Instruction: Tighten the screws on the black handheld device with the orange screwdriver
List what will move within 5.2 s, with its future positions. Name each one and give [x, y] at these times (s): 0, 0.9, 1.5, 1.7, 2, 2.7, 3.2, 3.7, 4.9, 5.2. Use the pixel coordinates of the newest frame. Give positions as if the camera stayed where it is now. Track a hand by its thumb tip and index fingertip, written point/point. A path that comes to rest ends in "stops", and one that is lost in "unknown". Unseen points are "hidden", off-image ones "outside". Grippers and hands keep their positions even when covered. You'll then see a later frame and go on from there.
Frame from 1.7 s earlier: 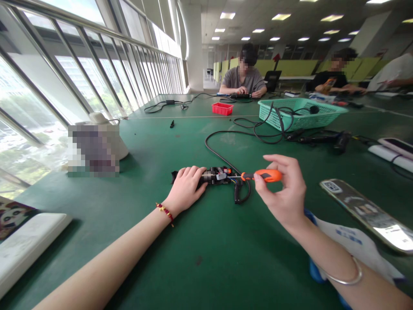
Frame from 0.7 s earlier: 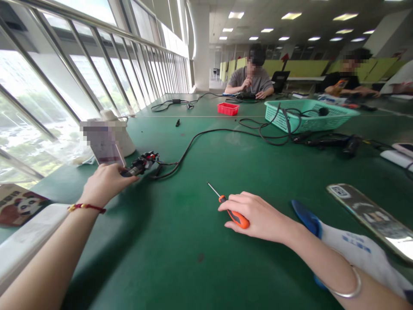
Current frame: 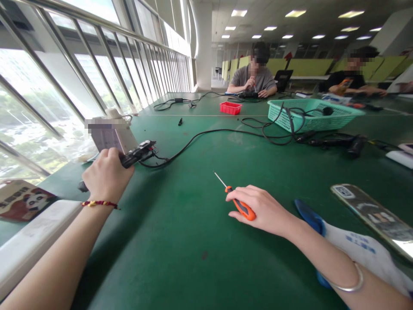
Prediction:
orange and black screwdriver: [237, 201] [251, 178] [249, 178] [249, 179] [245, 184] [240, 189] stops
black corded handheld device: [125, 161] [215, 168] [214, 169] [214, 169] [214, 169] [206, 169] stops
left hand: [136, 161]/[125, 158] [171, 160]/[177, 156] [161, 178]/[169, 178] [187, 190]/[194, 189] [215, 192]/[220, 192] [212, 187]/[216, 188] [212, 186]/[215, 187] [215, 188]/[215, 188] [214, 173]/[215, 175] [214, 173]/[215, 174]
right hand: [232, 213]/[228, 204] [248, 187]/[242, 177] [247, 188]/[240, 178] [247, 188]/[240, 178] [244, 191]/[237, 182] [235, 200]/[228, 186] [235, 201]/[229, 188] stops

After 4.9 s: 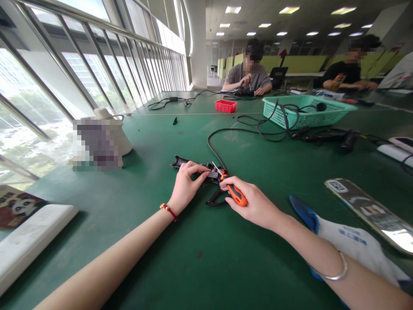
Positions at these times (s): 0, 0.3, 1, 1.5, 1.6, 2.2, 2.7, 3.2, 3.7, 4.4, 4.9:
orange and black screwdriver: [231, 189] [231, 189] [231, 189] [233, 185] [233, 185] [229, 191] [230, 189] [253, 179] [249, 184] [256, 172] [256, 176]
black corded handheld device: [199, 169] [199, 169] [200, 169] [198, 166] [198, 166] [196, 168] [197, 167] [197, 168] [197, 170] [198, 177] [198, 177]
left hand: [208, 172]/[209, 174] [208, 172]/[210, 173] [204, 179]/[212, 174] [208, 186]/[206, 177] [207, 189]/[204, 185] [203, 181]/[207, 179] [209, 178]/[213, 175] [207, 181]/[213, 178] [199, 179]/[201, 163] [205, 184]/[201, 172] [201, 183]/[203, 172]
right hand: [229, 201]/[222, 189] [229, 201]/[221, 189] [230, 201]/[221, 188] [231, 198]/[223, 183] [231, 198]/[222, 184] [228, 205]/[218, 188] [228, 202]/[221, 187] [247, 182]/[250, 177] [245, 186]/[245, 186] [254, 178]/[264, 163] [257, 177]/[263, 162]

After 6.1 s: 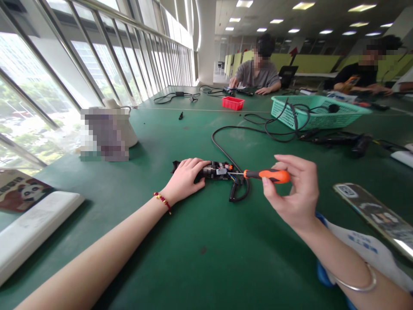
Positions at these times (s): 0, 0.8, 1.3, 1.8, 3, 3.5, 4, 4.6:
orange and black screwdriver: [264, 176] [263, 176] [265, 181] [264, 173] [264, 172] [266, 184] [266, 177] [265, 178]
right hand: [263, 182]/[274, 160] [262, 181]/[269, 164] [261, 181]/[266, 167] [263, 181]/[276, 159] [263, 181]/[272, 161] [263, 180]/[265, 170] [263, 179]/[269, 164] [262, 179]/[269, 165]

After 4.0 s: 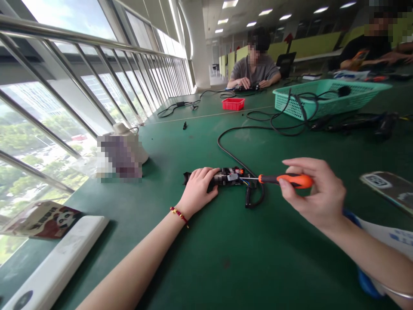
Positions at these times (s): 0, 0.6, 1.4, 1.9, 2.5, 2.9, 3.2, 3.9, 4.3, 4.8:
orange and black screwdriver: [283, 180] [282, 181] [282, 185] [277, 176] [279, 179] [277, 177] [277, 178] [283, 186] [282, 180] [282, 189]
left hand: [216, 186]/[221, 171] [219, 184]/[221, 167] [223, 181]/[211, 156] [221, 180]/[214, 160] [220, 180]/[216, 173] stops
right hand: [279, 183]/[284, 167] [278, 182]/[284, 167] [278, 184]/[280, 172] [278, 184]/[284, 166] [279, 185]/[283, 170] [279, 186]/[282, 169] [278, 186]/[281, 170] [279, 183]/[284, 165] [281, 181]/[282, 167] [278, 186]/[278, 174]

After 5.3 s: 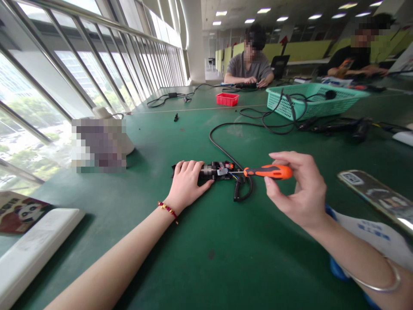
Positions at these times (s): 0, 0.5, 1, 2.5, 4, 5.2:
orange and black screwdriver: [265, 171] [268, 176] [265, 174] [261, 171] [259, 176] [259, 185]
right hand: [265, 179]/[268, 161] [266, 178]/[269, 164] [264, 180]/[262, 166] [263, 181]/[271, 155] [258, 188]/[274, 159] [257, 190]/[264, 168]

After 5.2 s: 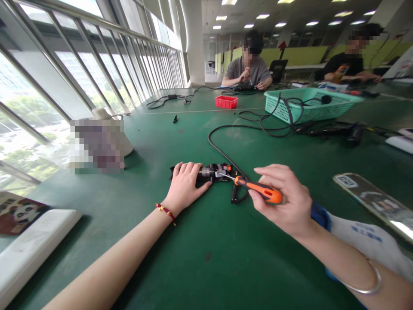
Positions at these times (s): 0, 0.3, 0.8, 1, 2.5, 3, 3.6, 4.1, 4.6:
orange and black screwdriver: [255, 188] [254, 181] [257, 190] [253, 181] [234, 217] [234, 213] [234, 212] [245, 190] [247, 172]
black corded handheld device: [202, 173] [203, 172] [202, 172] [203, 172] [181, 173] [129, 165] [118, 165] [139, 155] [212, 184]
left hand: [210, 182]/[205, 168] [210, 182]/[204, 168] [210, 181]/[204, 168] [210, 182]/[204, 168] [186, 176]/[176, 169] [145, 165]/[125, 176] [132, 165]/[114, 162] [147, 156]/[137, 153] [214, 189]/[211, 177]
right hand: [253, 192]/[259, 171] [254, 192]/[261, 169] [254, 191]/[254, 175] [255, 192]/[261, 170] [233, 230]/[226, 222] [235, 223]/[225, 218] [235, 223]/[225, 217] [242, 199]/[234, 193] [246, 183]/[238, 173]

